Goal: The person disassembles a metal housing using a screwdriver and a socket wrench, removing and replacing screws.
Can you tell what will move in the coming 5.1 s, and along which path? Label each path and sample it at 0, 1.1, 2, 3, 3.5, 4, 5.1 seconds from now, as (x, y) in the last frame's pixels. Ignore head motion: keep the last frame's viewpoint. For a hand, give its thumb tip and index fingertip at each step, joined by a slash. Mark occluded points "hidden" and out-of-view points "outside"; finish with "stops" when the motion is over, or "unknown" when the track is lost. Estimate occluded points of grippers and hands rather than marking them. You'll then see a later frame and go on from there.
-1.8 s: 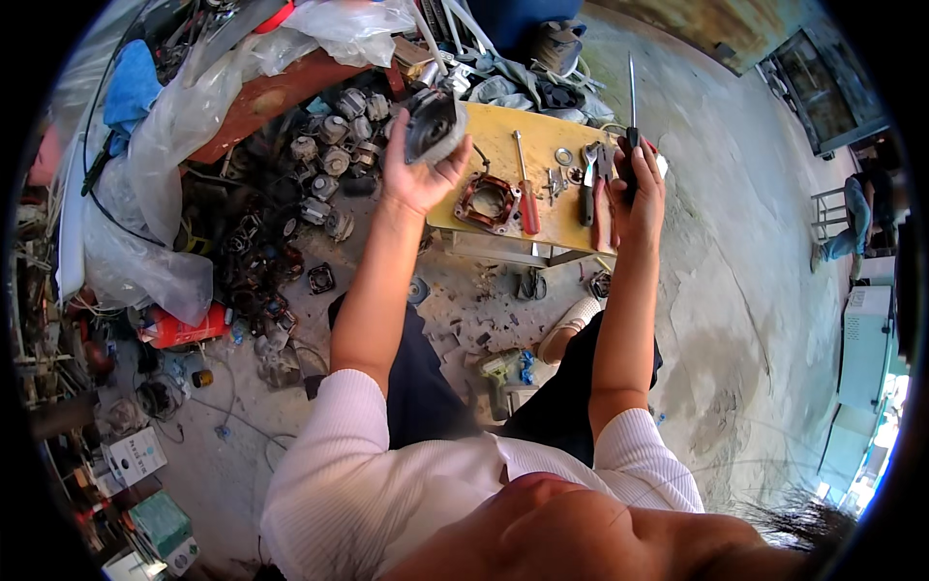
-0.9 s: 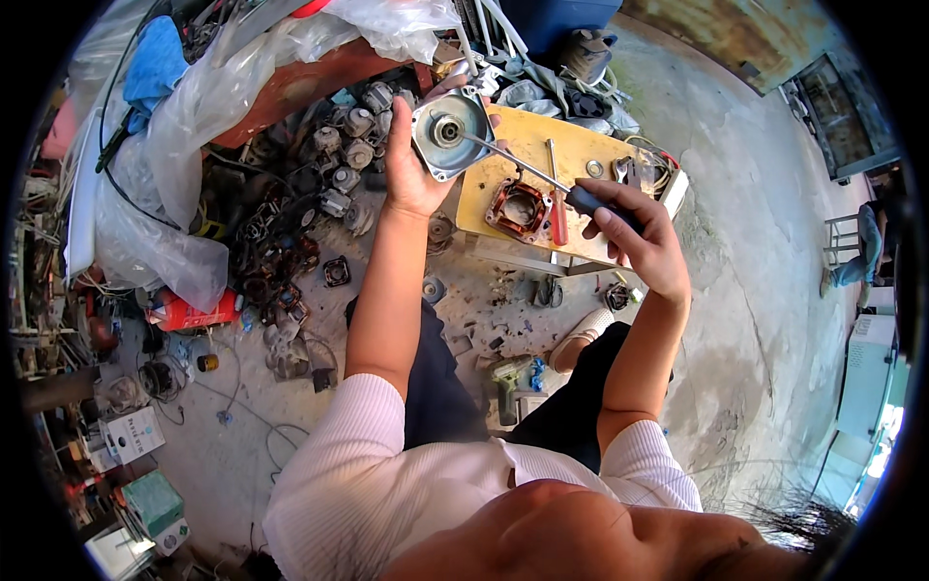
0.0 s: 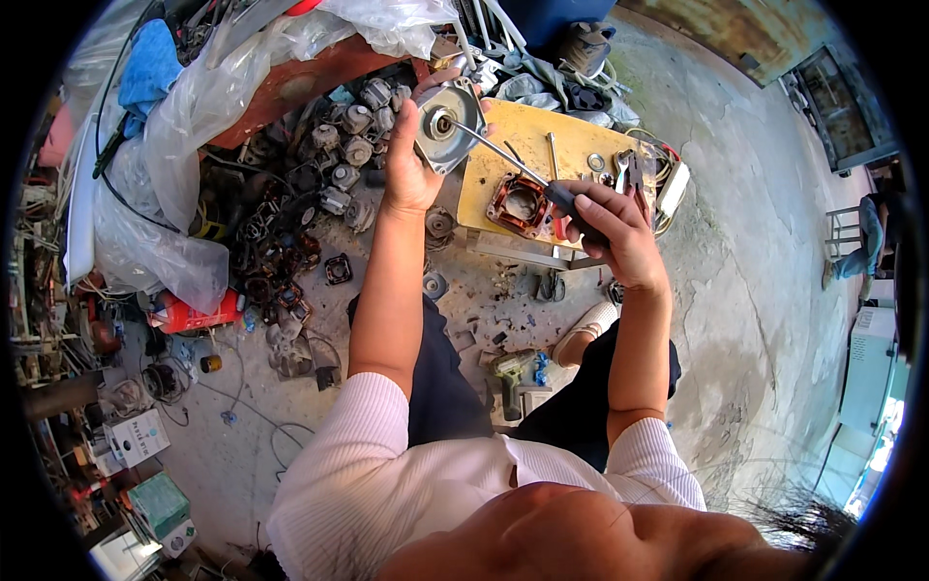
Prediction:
black-handled screwdriver: (549, 187) (491, 210) (601, 189) (676, 225) (643, 214) (619, 216) (623, 218)
gray metal motor end cover: (446, 125) (442, 131) (472, 142) (568, 169) (535, 162) (522, 158) (509, 152)
small metal retaining ring: (441, 123) (433, 129) (545, 145) (567, 150) (578, 153) stops
left hand: (395, 98)/(454, 73) (406, 100)/(449, 86) (436, 103)/(492, 111) (550, 116)/(598, 142) (509, 109)/(563, 125) (493, 105)/(548, 122) (472, 101)/(537, 114)
right hand: (581, 197)/(555, 187) (498, 226)/(479, 213) (615, 217)/(620, 188) (697, 247)/(698, 235) (671, 234)/(671, 220) (637, 244)/(641, 214) (642, 244)/(644, 212)

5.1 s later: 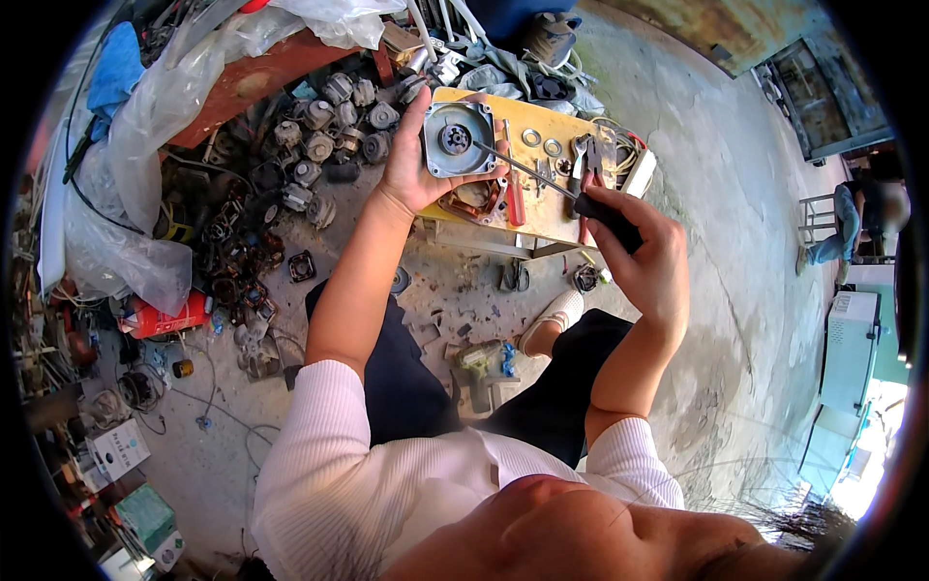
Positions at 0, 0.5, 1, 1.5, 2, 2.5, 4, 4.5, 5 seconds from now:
black-handled screwdriver: (575, 199) (569, 202) (558, 202) (553, 177) (559, 190) (551, 201) (617, 201) (595, 204) (572, 199)
gray metal motor end cover: (457, 138) (464, 145) (460, 145) (462, 148) (462, 147) (466, 153) (517, 159) (505, 156) (477, 160)
left hand: (419, 88)/(487, 98) (431, 91)/(493, 105) (427, 93)/(488, 103) (425, 95)/(496, 113) (430, 94)/(490, 110) (448, 103)/(494, 121) (498, 107)/(549, 141) (482, 101)/(535, 126) (448, 104)/(513, 130)
right hand: (596, 225)/(597, 192) (589, 223)/(590, 194) (580, 215)/(567, 199) (575, 195)/(562, 180) (574, 207)/(570, 184) (573, 208)/(557, 203) (629, 214)/(628, 200) (609, 219)/(605, 201) (586, 216)/(582, 194)

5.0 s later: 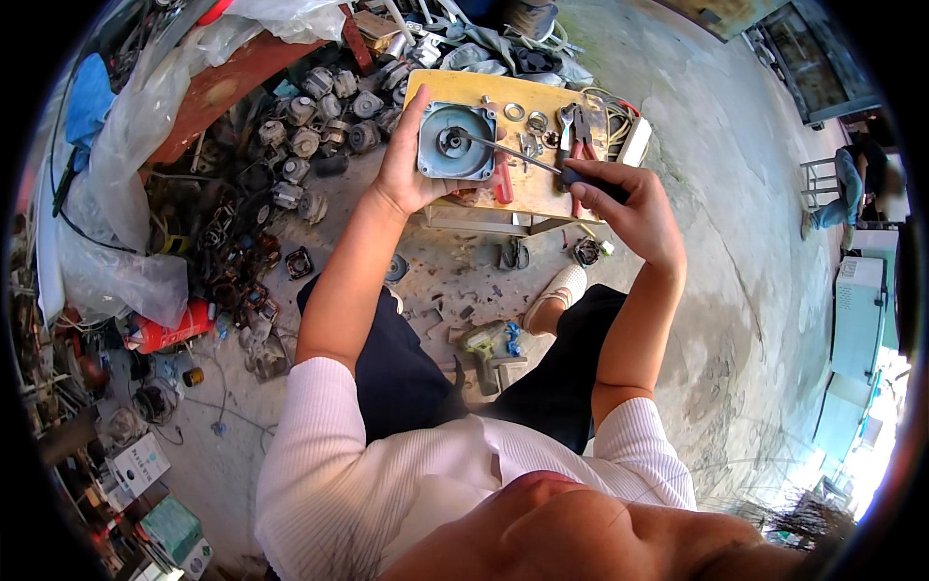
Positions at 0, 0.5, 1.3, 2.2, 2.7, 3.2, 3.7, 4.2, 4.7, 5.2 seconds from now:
black-handled screwdriver: (559, 173) (544, 176) (515, 163) (530, 160) (583, 165) (592, 169) (593, 172) (593, 173) (590, 170) (601, 168)
gray metal motor end cover: (456, 141) (441, 130) (421, 121) (437, 121) (477, 124) (510, 133) (514, 130) (517, 135) stops
left hand: (419, 86)/(491, 106) (400, 84)/(469, 91) (365, 88)/(442, 74) (385, 86)/(460, 87) (431, 82)/(496, 97) (478, 90)/(522, 114) (488, 88)/(526, 110) (496, 92)/(525, 112) (496, 91)/(533, 114) (493, 91)/(538, 118)
right hand: (574, 190)/(569, 166) (565, 197)/(561, 167) (537, 185)/(532, 157) (551, 176)/(546, 154) (600, 184)/(599, 160) (608, 189)/(602, 164) (610, 193)/(604, 168) (608, 192)/(602, 169) (604, 188)/(602, 163) (612, 185)/(611, 164)

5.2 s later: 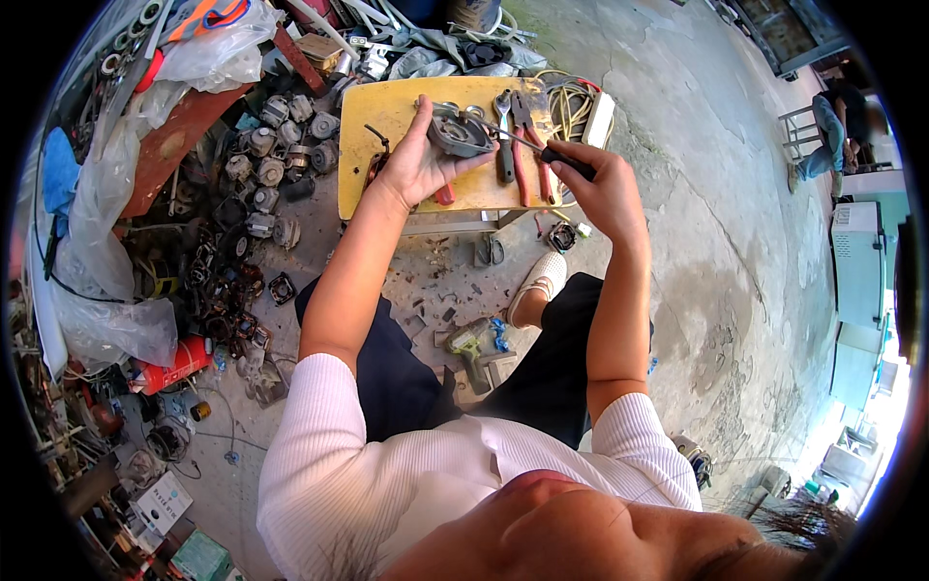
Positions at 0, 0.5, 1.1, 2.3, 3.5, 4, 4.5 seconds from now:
black-handled screwdriver: (543, 151) (541, 160) (556, 149) (502, 154) (570, 122) (564, 135) (541, 119)
gray metal motor end cover: (459, 131) (456, 131) (456, 130) (389, 132) (416, 289) (378, 279) (368, 280)
left hand: (419, 95)/(474, 111) (423, 94)/(468, 111) (428, 96)/(465, 113) (344, 95)/(412, 89) (393, 262)/(422, 269) (378, 282)/(379, 288) (362, 273)/(367, 275)
right hand: (556, 167)/(554, 145) (559, 178)/(554, 154) (568, 165)/(567, 146) (528, 172)/(520, 145) (584, 143)/(582, 118) (580, 150)/(580, 127) (555, 137)/(554, 114)

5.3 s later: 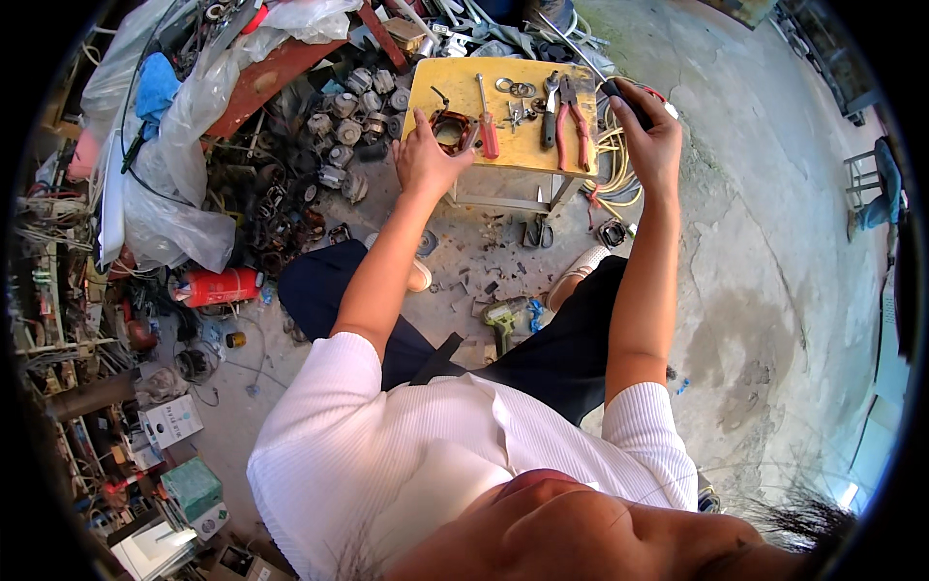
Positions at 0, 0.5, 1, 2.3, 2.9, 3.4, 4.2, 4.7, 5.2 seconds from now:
black-handled screwdriver: (604, 81) (593, 79) (644, 101) (694, 176) (689, 172) (691, 167) (688, 175) (670, 155) (663, 149)
copper-wound stator: (451, 132) (352, 134) (341, 288) hidden hidden hidden hidden hidden hidden
small electric motor with white cap: (332, 177) (332, 177) (332, 177) (332, 177) (332, 177) (332, 177) (336, 178) (327, 184) (277, 149)
left hand: (472, 152)/(413, 108) (317, 138)/(376, 123) (333, 279)/(347, 279) (391, 321)/(391, 335) (378, 297)/(377, 306) (373, 286)/(373, 292) (343, 177)/(333, 201) (324, 191)/(331, 201) (272, 159)/(319, 134)
right hand: (614, 99)/(619, 81) (604, 95)/(607, 78) (651, 115)/(651, 103) (697, 186)/(698, 178) (693, 181)/(694, 174) (691, 179)/(693, 171) (687, 181)/(691, 181) (672, 163)/(674, 159) (661, 159)/(666, 154)

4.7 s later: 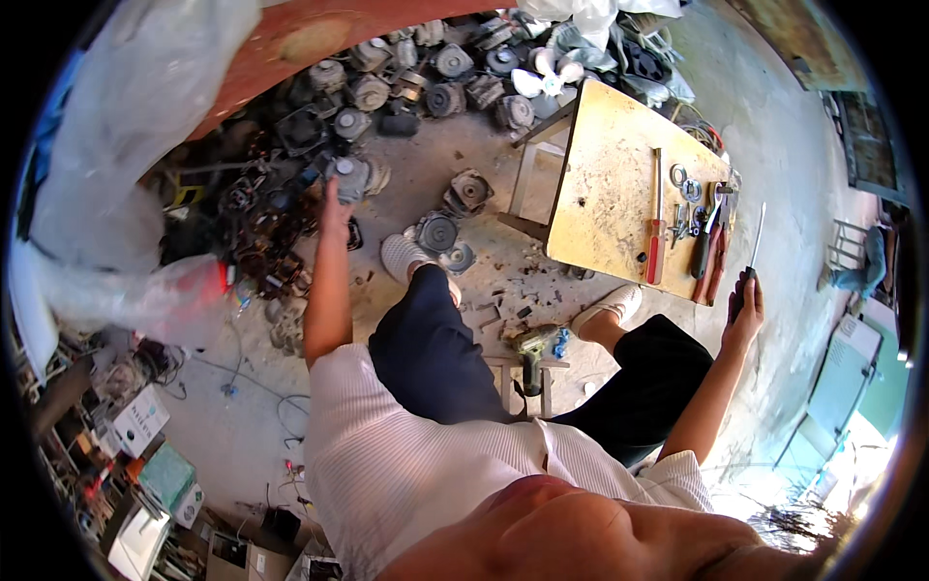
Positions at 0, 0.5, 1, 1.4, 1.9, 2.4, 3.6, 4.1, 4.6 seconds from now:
black-handled screwdriver: (750, 269) (750, 266) (672, 386) (642, 417) (624, 408) (632, 396) (627, 361) (643, 377) (627, 365)
small electric motor with white cap: (347, 177) (396, 247) (638, 353) (622, 343) (602, 334) (618, 315) (613, 297) (614, 304) (608, 299)
left hand: (330, 174)/(332, 179) (318, 215)/(428, 182) (619, 310)/(633, 275) (600, 281)/(623, 279) (587, 278)/(604, 255) (614, 274)/(622, 240) (615, 246)/(616, 222) (618, 254)/(618, 231) (614, 253)/(611, 226)
right hand: (751, 281)/(750, 271) (746, 278)/(748, 267) (662, 410)/(675, 378) (635, 439)/(646, 409) (616, 434)/(630, 396) (625, 424)/(637, 379) (617, 391)/(629, 349) (646, 399)/(646, 358) (617, 391)/(630, 357)

